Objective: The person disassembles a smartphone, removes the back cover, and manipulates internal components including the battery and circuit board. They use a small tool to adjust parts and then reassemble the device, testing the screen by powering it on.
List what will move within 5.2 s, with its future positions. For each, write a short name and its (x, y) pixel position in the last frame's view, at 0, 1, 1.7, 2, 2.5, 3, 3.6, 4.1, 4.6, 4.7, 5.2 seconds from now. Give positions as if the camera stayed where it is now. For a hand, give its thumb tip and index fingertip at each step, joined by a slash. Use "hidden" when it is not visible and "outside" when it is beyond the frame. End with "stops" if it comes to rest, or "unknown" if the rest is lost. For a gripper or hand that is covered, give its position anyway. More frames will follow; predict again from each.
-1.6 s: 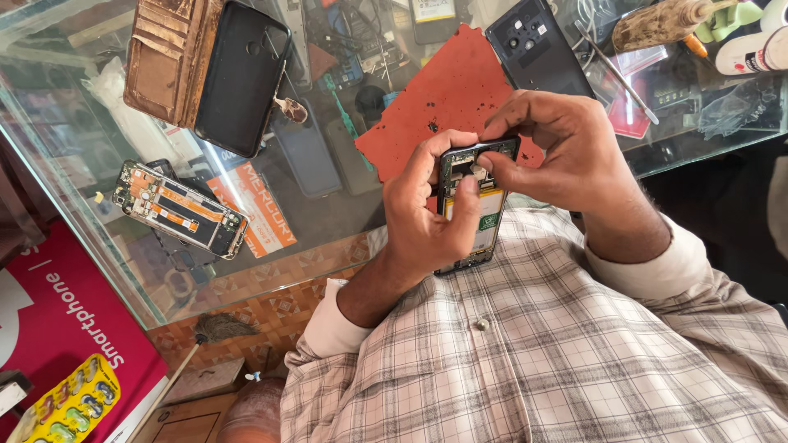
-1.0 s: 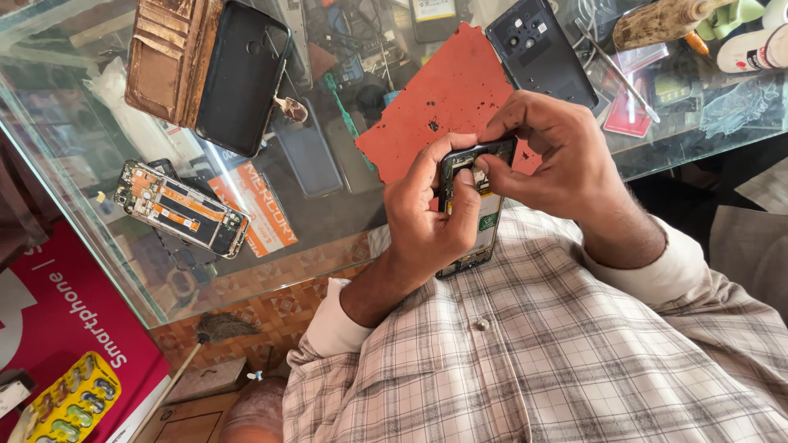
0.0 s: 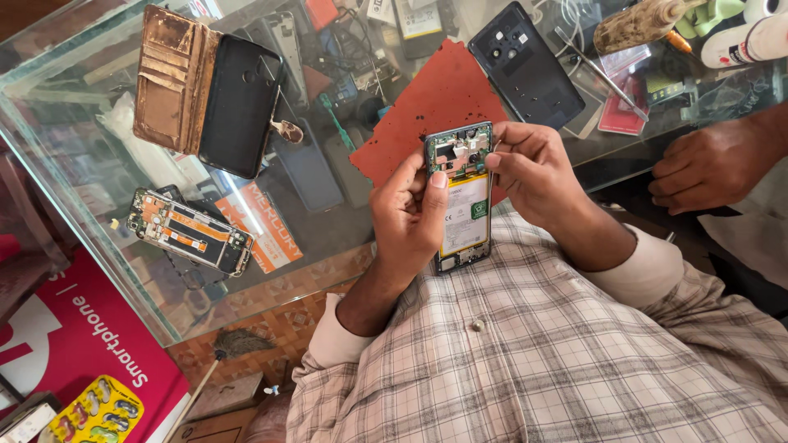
smartphone with exposed battery and circuit board: (461, 201) (464, 207) (463, 208) (460, 209) (450, 213) (458, 217) (465, 211) (448, 220) (454, 212) (454, 211) (439, 206)
left hand: (442, 175)/(445, 147) (443, 170)/(445, 181) (438, 172)/(441, 188) (410, 187)/(444, 168) (407, 201)/(449, 155) (425, 227)/(458, 177) (431, 254)/(460, 194) (396, 210)/(446, 164) (441, 202)/(434, 160) (441, 200)/(435, 157) (433, 199)/(418, 147)
right hand: (486, 153)/(474, 139) (481, 159)/(470, 149) (485, 160)/(474, 154) (484, 165)/(461, 138) (475, 177)/(461, 157) (472, 186)/(480, 167) (486, 198)/(488, 185) (499, 186)/(472, 153) (482, 186)/(479, 158) (479, 185)/(476, 157) (473, 167)/(475, 138)

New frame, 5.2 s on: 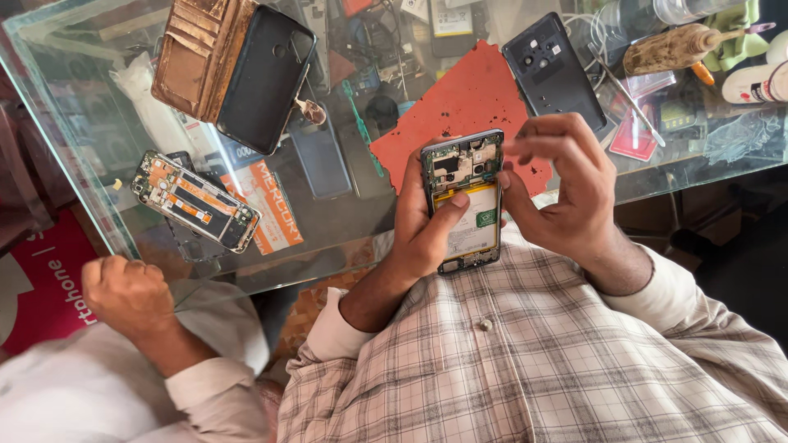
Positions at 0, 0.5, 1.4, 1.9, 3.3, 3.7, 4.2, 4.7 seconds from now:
smartphone with exposed battery and circuit board: (465, 204) (462, 203) (468, 199) (471, 195) (490, 209) (486, 208) (457, 197) (458, 205)
left hand: (460, 197)/(450, 144) (454, 188)/(449, 146) (457, 188)/(450, 146) (466, 199)/(454, 153) (486, 198)/(474, 152) (481, 193)/(466, 143) (387, 164)/(467, 125) (410, 179)/(472, 147)
right hand: (505, 169)/(515, 141) (494, 179)/(496, 153) (493, 171)/(491, 154) (498, 174)/(501, 156) (487, 169)/(500, 158) (487, 164)/(490, 146) (463, 222)/(459, 164) (467, 221)/(454, 169)

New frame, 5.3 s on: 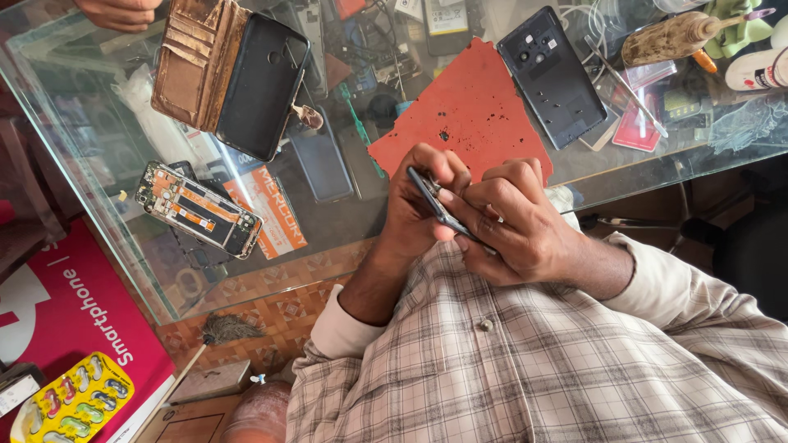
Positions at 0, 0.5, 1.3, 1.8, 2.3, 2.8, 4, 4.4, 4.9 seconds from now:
smartphone with exposed battery and circuit board: (445, 210) (453, 200) (450, 199) (449, 194) stops
left hand: (444, 234)/(443, 172) (434, 166)/(418, 168) (436, 162)/(424, 162) (434, 152)/(428, 158) (433, 145)/(436, 152) (432, 144)/(434, 151) (435, 146)/(444, 148) stops
right hand: (467, 238)/(445, 193) (483, 209)/(481, 207) (477, 210)/(478, 208) (476, 199)/(480, 200) (474, 193)/(484, 194) (473, 193)/(484, 193) (479, 187)/(482, 188) stops

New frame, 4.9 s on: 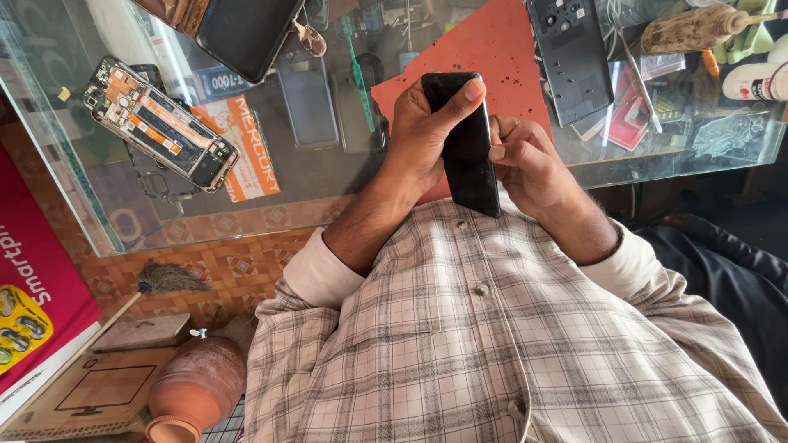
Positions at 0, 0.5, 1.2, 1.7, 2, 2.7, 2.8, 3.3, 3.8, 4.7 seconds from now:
smartphone with exposed battery and circuit board: (465, 145) (465, 147) (465, 147) (468, 148) (466, 147) (477, 117) (478, 115) (479, 117) (478, 110) (469, 109)
left hand: (472, 87)/(473, 102) (472, 88)/(471, 102) (474, 91)/(468, 105) (475, 102)/(460, 106) (455, 155)/(438, 120) (406, 67)/(460, 52) (406, 67)/(463, 47) (452, 163)/(440, 101) (449, 152)/(442, 93) (429, 136)/(386, 102)
right hand: (497, 150)/(498, 152) (496, 150)/(502, 153) (497, 152)/(500, 153) (496, 159)/(503, 158) (477, 188)/(511, 151) (487, 151)/(497, 109) (485, 150)/(501, 106) (485, 133)/(487, 131) (499, 144)/(493, 124) (462, 143)/(477, 65)

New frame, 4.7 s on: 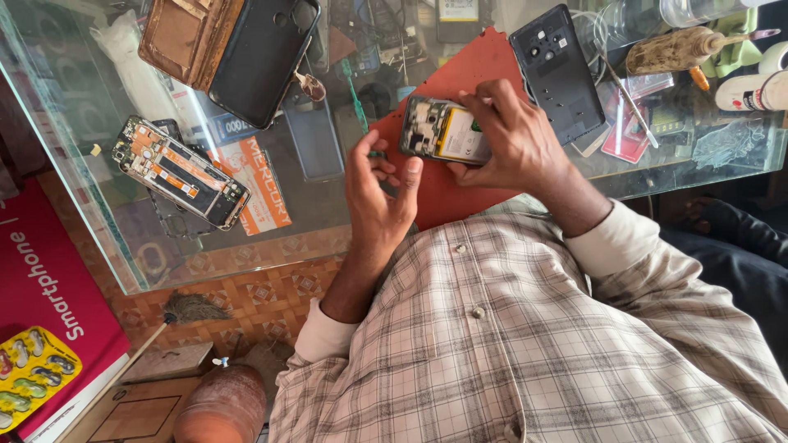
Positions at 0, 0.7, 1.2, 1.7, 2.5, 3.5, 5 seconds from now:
smartphone with exposed battery and circuit board: (458, 133) (446, 192) (452, 196) (458, 194) (470, 195) (479, 197) (478, 204)
left hand: (421, 161)/(379, 131) (462, 184)/(440, 147) (485, 200)/(456, 153) (492, 196)/(463, 150) (509, 198)/(473, 155) (513, 204)/(475, 169) (501, 186)/(488, 162)
right hand: (454, 165)/(462, 92) (488, 185)/(481, 174) (496, 179)/(495, 180) (511, 171)/(502, 176) (511, 177)/(511, 181) (516, 177)/(523, 181) (523, 164)/(513, 163)

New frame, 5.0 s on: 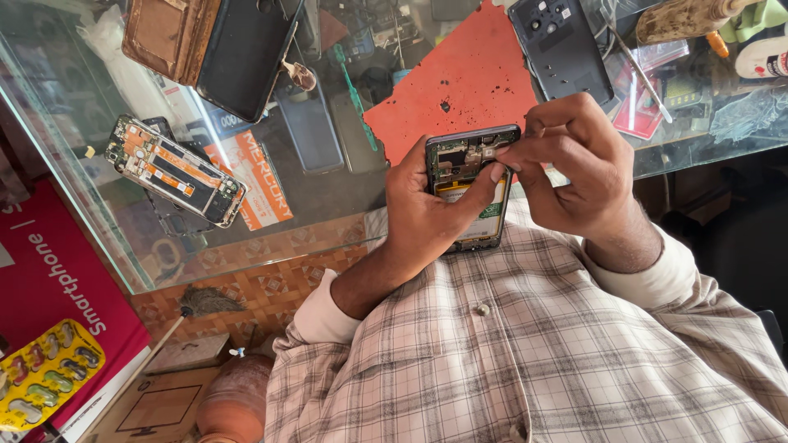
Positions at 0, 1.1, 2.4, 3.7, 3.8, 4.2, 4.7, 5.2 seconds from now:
smartphone with exposed battery and circuit board: (473, 191) (486, 203) (501, 218) (503, 215) (504, 217) (502, 210) (499, 207) (495, 206)
left hand: (497, 171)/(481, 146) (522, 202)/(471, 198) (535, 219)/(482, 212) (540, 223)/(486, 210) (541, 224)/(487, 210) (537, 214)/(487, 205) (531, 213)/(483, 197) (526, 211)/(481, 196)
right hand: (519, 146)/(507, 145) (538, 185)/(538, 166) (547, 197)/(546, 181) (548, 189)/(548, 181) (549, 189)/(549, 182) (544, 180)/(546, 171) (546, 175)/(546, 167) (540, 189)/(544, 167)

